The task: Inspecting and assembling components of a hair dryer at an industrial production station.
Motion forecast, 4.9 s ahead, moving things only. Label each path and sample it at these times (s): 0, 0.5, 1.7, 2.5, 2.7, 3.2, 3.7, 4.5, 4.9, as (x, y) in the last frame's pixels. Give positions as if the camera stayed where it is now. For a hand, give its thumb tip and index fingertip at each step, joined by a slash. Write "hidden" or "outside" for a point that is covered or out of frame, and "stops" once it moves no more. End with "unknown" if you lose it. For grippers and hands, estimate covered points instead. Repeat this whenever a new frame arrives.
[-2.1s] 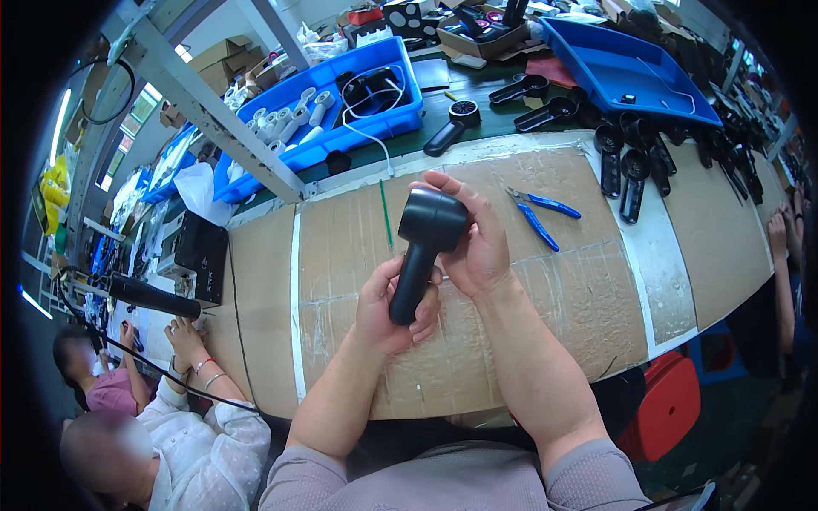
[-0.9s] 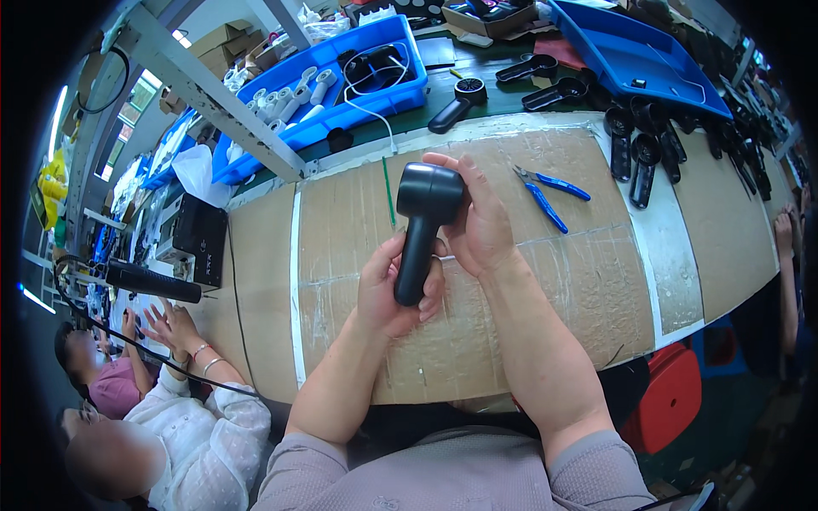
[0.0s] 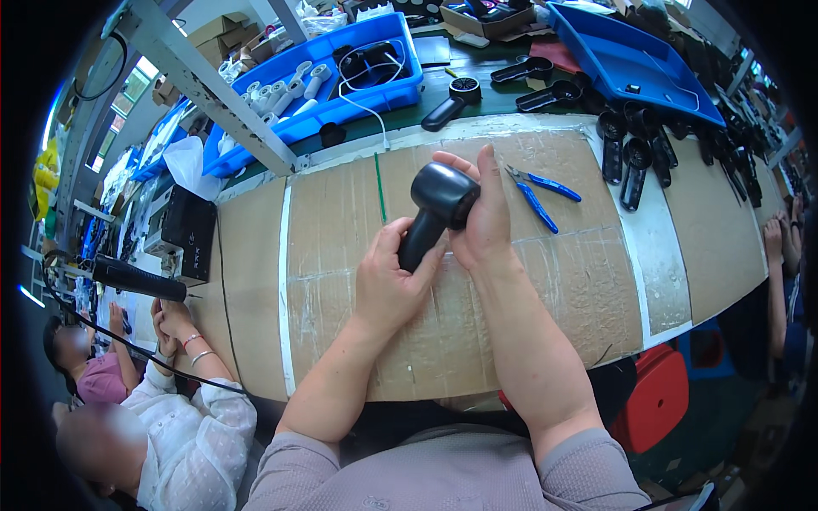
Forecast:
black handheld fan: (433, 215) (443, 219) (345, 187) (316, 238) (335, 277) (344, 331) (344, 334) (345, 329) (342, 326)
left hand: (436, 250)/(414, 224) (444, 256)/(425, 225) (361, 215)/(385, 209) (365, 262)/(374, 257) (347, 310)/(350, 297) (365, 365)/(357, 348) (365, 366)/(357, 352) (365, 363)/(359, 345) (365, 364)/(358, 342)
right hand: (491, 149)/(435, 156) (496, 151)/(446, 160) (377, 231)/(371, 223) (322, 348)/(301, 340) (279, 501)/(242, 498) outside/(269, 503) outside outside outside

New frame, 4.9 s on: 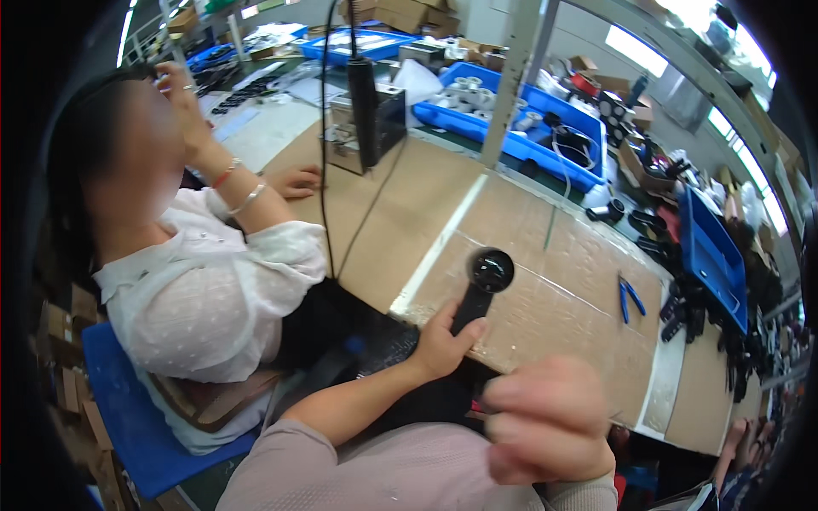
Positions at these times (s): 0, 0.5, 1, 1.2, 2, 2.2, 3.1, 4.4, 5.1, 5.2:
black handheld fan: (481, 291) (490, 290) (468, 290) (404, 278) (427, 291) (443, 302) (497, 322) (490, 328) (535, 199) (553, 168)
left hand: (480, 328)/(476, 310) (487, 328)/(483, 311) (472, 323)/(471, 309) (430, 321)/(425, 309) (439, 336)/(432, 304) (455, 342)/(452, 322) (493, 369)/(495, 344) (493, 356)/(495, 321) (552, 218)/(536, 200) (561, 181)/(543, 160)
right hand: (481, 421)/(476, 415) (582, 249)/(591, 231) (508, 314)/(513, 300) (445, 383)/(442, 357) (392, 377)/(375, 329) (474, 349)/(474, 323) (506, 357)/(491, 339) (487, 364)/(516, 326) (519, 277)/(531, 251) (520, 276)/(527, 252)

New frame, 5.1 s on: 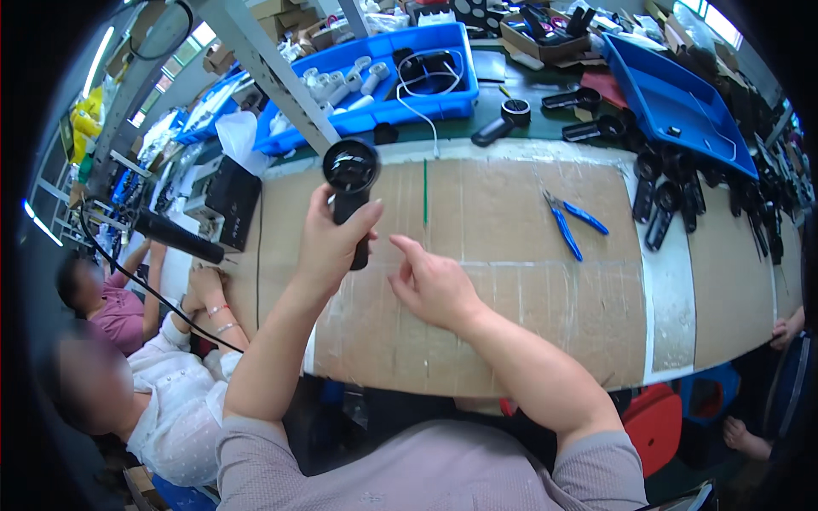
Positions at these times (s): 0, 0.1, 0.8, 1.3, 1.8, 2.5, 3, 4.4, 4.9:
black handheld fan: (350, 195) (362, 138) (369, 70) (383, 75) stops
left hand: (375, 206)/(359, 191) (377, 146)/(355, 132) (380, 76)/(365, 79) (383, 81)/(372, 86) (546, 259)/(565, 224) (587, 412)/(622, 391) (588, 410)/(620, 389) (588, 411)/(618, 389) (584, 415)/(623, 390)
right hand: (401, 276)/(398, 241) (400, 276)/(395, 244) (394, 284)/(391, 270) (395, 284)/(391, 271) (396, 286)/(395, 276) stops

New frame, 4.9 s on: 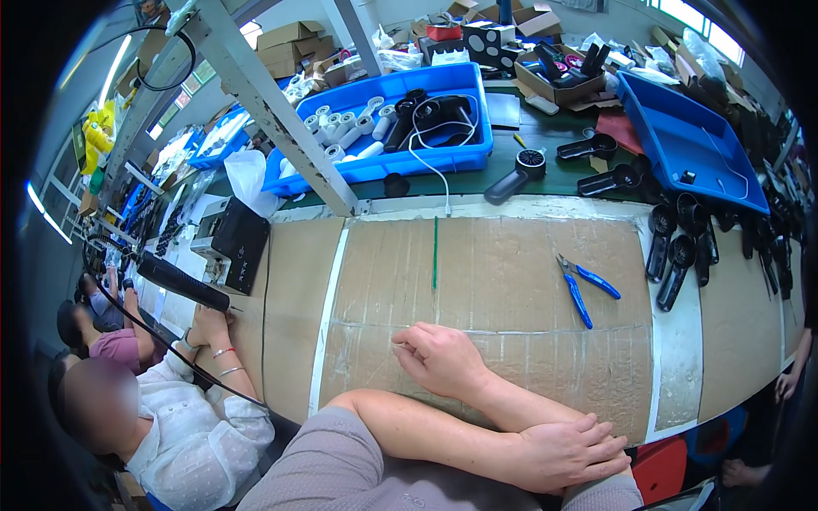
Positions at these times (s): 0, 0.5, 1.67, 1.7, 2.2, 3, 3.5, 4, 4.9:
left hand: (584, 476)/(624, 453) (590, 470)/(612, 450) (584, 467)/(612, 446) (584, 468)/(612, 446) (572, 475)/(613, 445) (577, 470)/(615, 448) (568, 478)/(612, 454) outside outside
right hand: (404, 348)/(404, 343) (410, 349)/(408, 344) (398, 349)/(400, 345) (398, 349)/(400, 345) (395, 348)/(396, 343) (395, 348)/(397, 343) (413, 336)/(411, 330) (403, 372)/(405, 341) unknown

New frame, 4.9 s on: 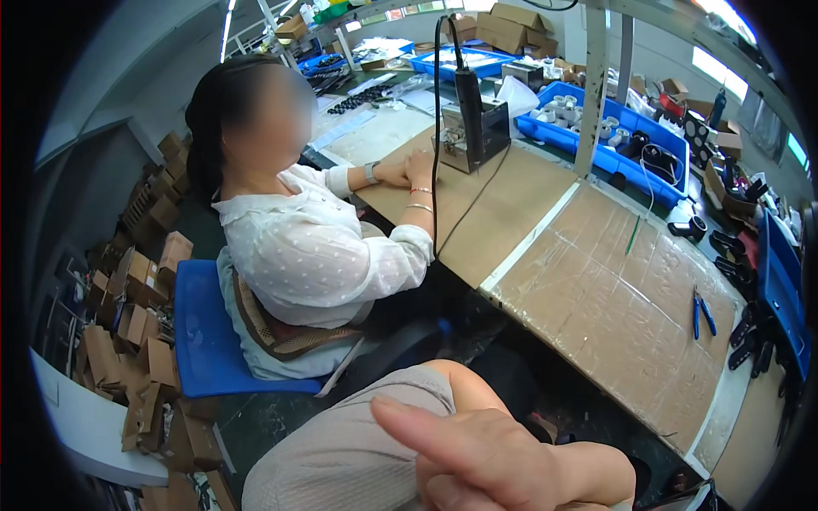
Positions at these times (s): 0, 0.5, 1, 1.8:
right hand: outside/(361, 413) (388, 453)/(360, 416) (427, 435)/(428, 434) (478, 417)/(485, 379)

